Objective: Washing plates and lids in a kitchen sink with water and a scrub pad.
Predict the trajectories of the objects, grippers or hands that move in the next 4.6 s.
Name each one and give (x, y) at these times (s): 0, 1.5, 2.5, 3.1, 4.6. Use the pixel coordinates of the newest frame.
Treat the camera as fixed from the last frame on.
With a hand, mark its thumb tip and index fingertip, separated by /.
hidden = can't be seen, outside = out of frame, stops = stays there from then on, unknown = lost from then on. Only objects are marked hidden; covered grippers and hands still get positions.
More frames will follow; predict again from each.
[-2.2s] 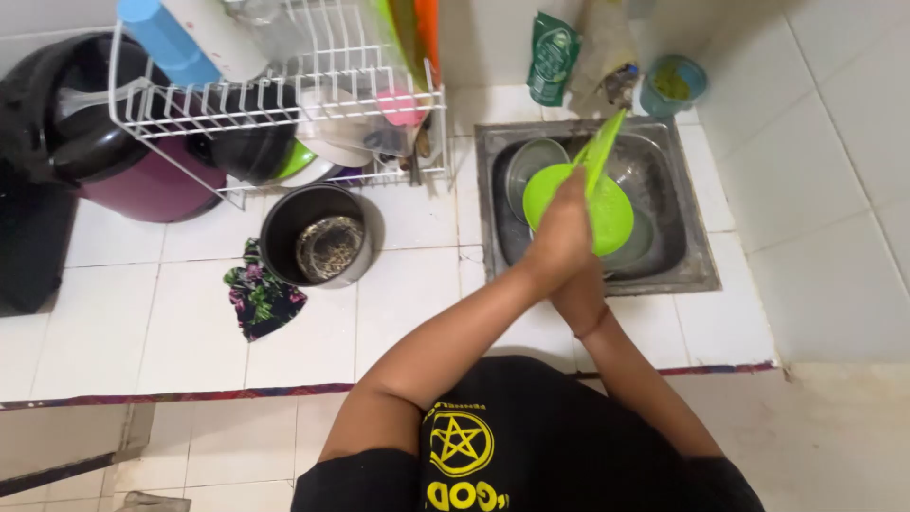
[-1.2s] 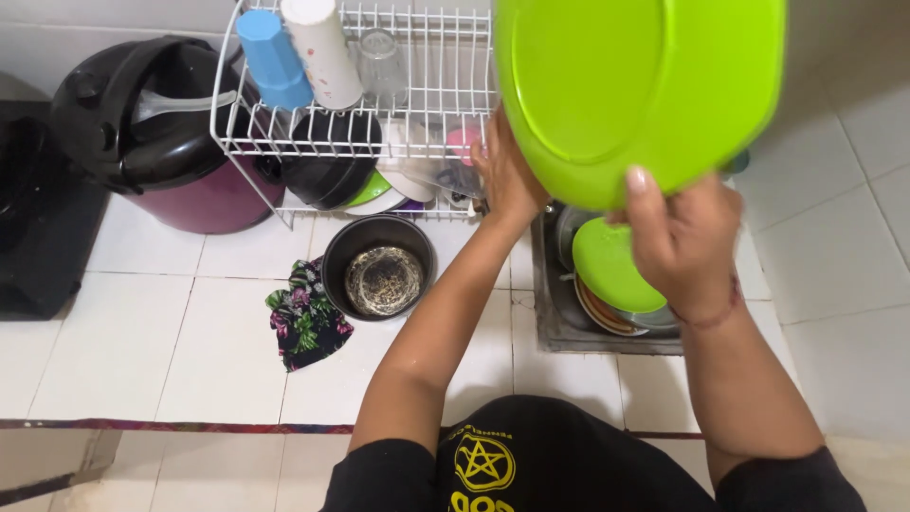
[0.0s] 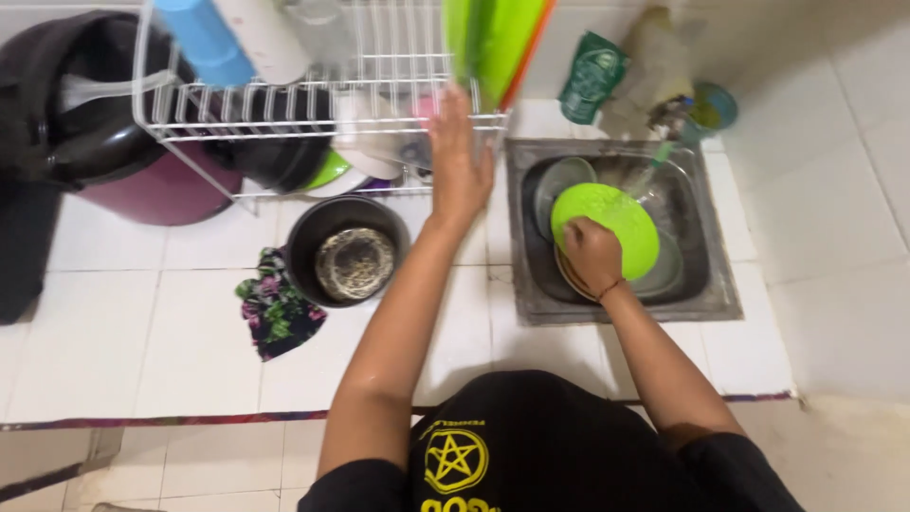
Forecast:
round green plate: (607, 232) (622, 223) (625, 226) (620, 224) (611, 219)
left hand: (487, 139)/(458, 90) (574, 235)/(568, 236) (574, 210)/(582, 217) (574, 206)/(586, 213) (566, 204)/(579, 209)
right hand: (566, 224)/(569, 220) (668, 250)/(674, 237) (609, 214)/(614, 183) (609, 243)/(591, 218) (617, 246)/(599, 221)

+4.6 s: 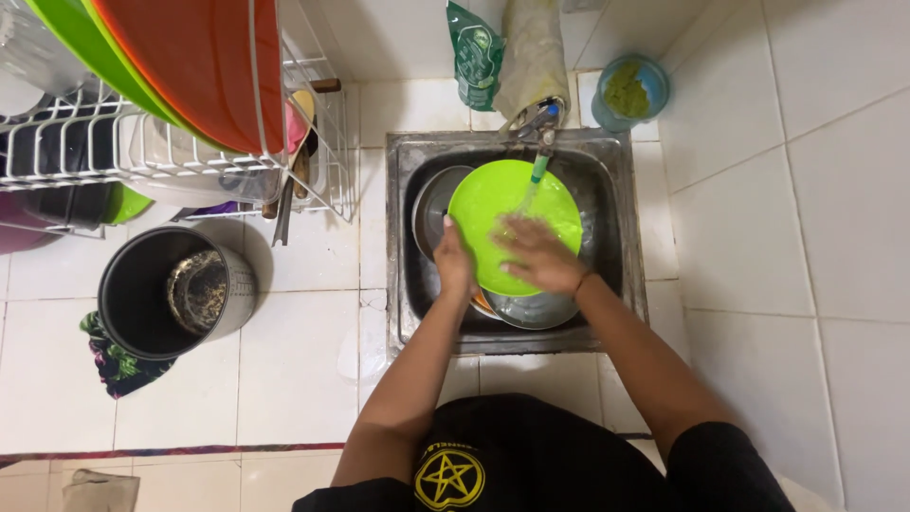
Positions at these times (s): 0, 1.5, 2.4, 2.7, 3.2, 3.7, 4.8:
round green plate: (513, 228) (532, 227) (557, 243) (525, 230) (512, 251) (526, 219) (530, 244)
left hand: (446, 219)/(471, 219) (460, 216)/(484, 228) (495, 210)/(504, 210) (462, 223)/(473, 217) (449, 242)/(458, 238) (459, 219)/(467, 213) (465, 216)/(469, 220)
right hand: (499, 273)/(483, 240) (504, 266)/(485, 233) (581, 286)/(561, 271) (577, 278)/(608, 252) (583, 275)/(596, 254) (596, 280)/(605, 254) (588, 283)/(587, 258)

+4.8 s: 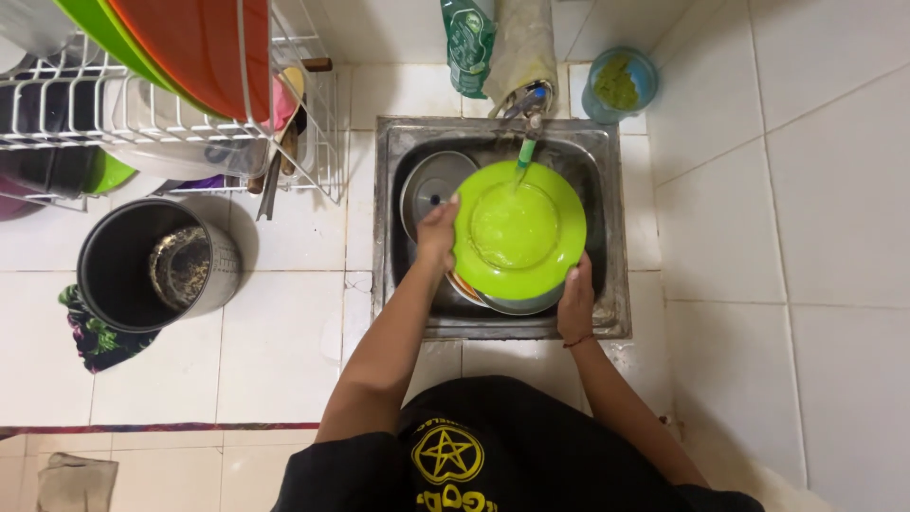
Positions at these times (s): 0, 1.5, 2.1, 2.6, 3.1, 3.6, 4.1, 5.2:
round green plate: (518, 229) (531, 221) (531, 219) (516, 205) (526, 213) (503, 202) (520, 222) (517, 220)
left hand: (454, 201)/(458, 205) (484, 202)/(504, 214) (476, 196)/(501, 201) (449, 195)/(480, 198) (460, 197)/(481, 201) (435, 197)/(465, 197) (465, 210)/(487, 207) (539, 192)/(520, 159)
right hand: (574, 268)/(573, 244) (500, 202)/(516, 165) (496, 198)/(488, 167) (507, 203)/(518, 167) (490, 207)/(502, 169) (483, 237)/(478, 198) (509, 182)/(513, 156) (564, 200)/(560, 194)

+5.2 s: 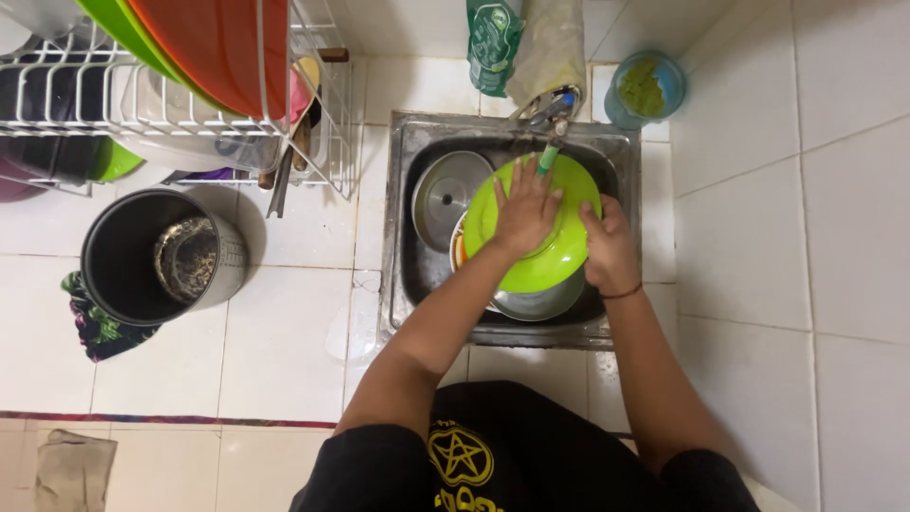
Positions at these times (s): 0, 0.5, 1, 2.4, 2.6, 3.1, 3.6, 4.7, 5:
round green plate: (533, 222) (543, 196) (534, 217) (533, 214) (540, 223) (544, 215) (517, 209) (516, 224) (511, 232)
left hand: (557, 193)/(538, 158) (539, 226)/(532, 178) (482, 169)/(484, 160) (478, 200)/(494, 197) (488, 205)/(504, 204) (489, 190)/(512, 189) (447, 194)/(468, 197) (453, 230)/(456, 221) (449, 233)/(455, 226)
right hand: (583, 204)/(579, 197) (597, 222)/(592, 209) (596, 230)/(576, 214) (530, 223)/(553, 192) (521, 184)/(539, 149) (504, 209)/(510, 173) (559, 262)/(581, 241) (550, 274)/(577, 248) (548, 277)/(573, 253)

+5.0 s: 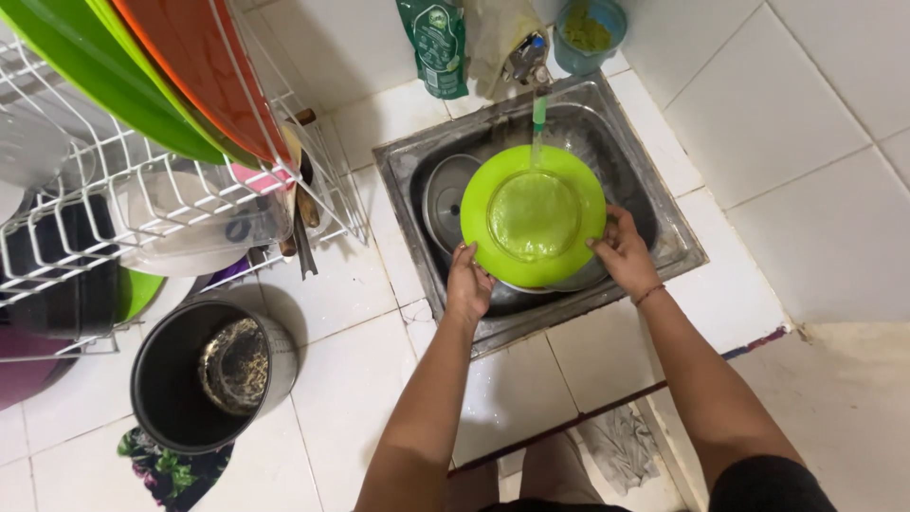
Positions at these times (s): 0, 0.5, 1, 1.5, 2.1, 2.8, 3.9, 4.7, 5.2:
round green plate: (533, 215) (532, 218) (586, 190) (552, 194) (548, 188) (552, 187) (551, 185) (555, 183) (542, 183)
left hand: (474, 243)/(476, 235) (470, 249)/(481, 241) (479, 222)/(518, 250) (486, 189)/(509, 196) (480, 188)/(496, 186) (483, 184)/(501, 181) (480, 187)/(501, 195) (480, 190)/(492, 189) (487, 185)/(489, 193)
right hand: (590, 239)/(601, 206) (591, 238)/(599, 204) (641, 175)/(645, 142) (565, 259)/(548, 244) (524, 133)/(522, 138) (515, 192)/(517, 146) (512, 176)/(517, 134) (505, 180)/(505, 143) (598, 155)/(584, 160)

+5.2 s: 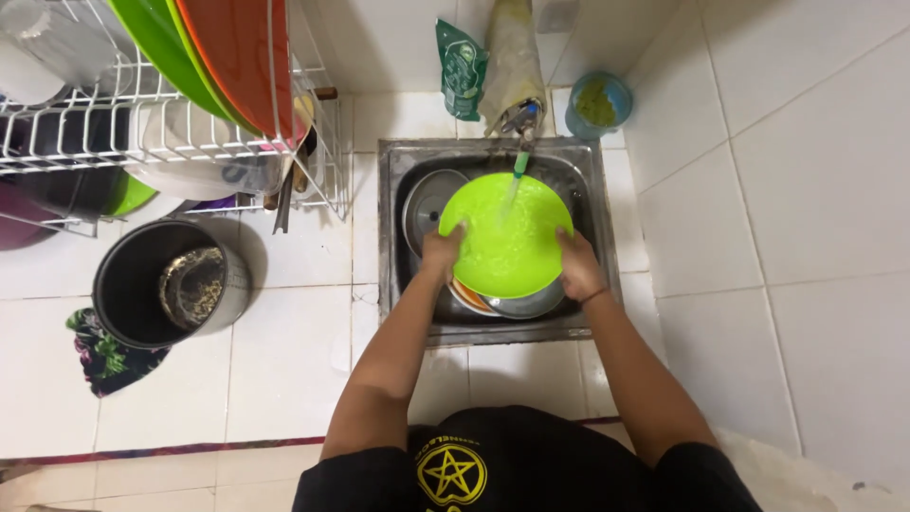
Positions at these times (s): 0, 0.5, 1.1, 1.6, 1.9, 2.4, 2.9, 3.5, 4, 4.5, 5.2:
round green plate: (506, 235) (512, 238) (516, 240) (521, 241) (527, 240) (516, 229) (534, 236) (514, 226) (522, 230) (514, 231) (477, 226)
left hand: (458, 220)/(461, 227) (510, 217)/(485, 184) (457, 213)/(466, 235) (459, 227)/(476, 242) (464, 225)/(481, 238) (456, 220)/(476, 234) (473, 221)/(489, 255) (453, 216)/(477, 229) (461, 220)/(481, 235) (460, 219)/(468, 233) (441, 217)/(436, 197)
right hand: (558, 229)/(549, 228) (562, 238)/(553, 231) (558, 231)/(558, 228) (493, 227)/(507, 194) (490, 224)/(505, 189) (482, 259)/(470, 230) (491, 224)/(504, 192) (494, 253)/(485, 220) (507, 222)/(517, 189) (558, 216)/(574, 200) (521, 229)/(513, 228)

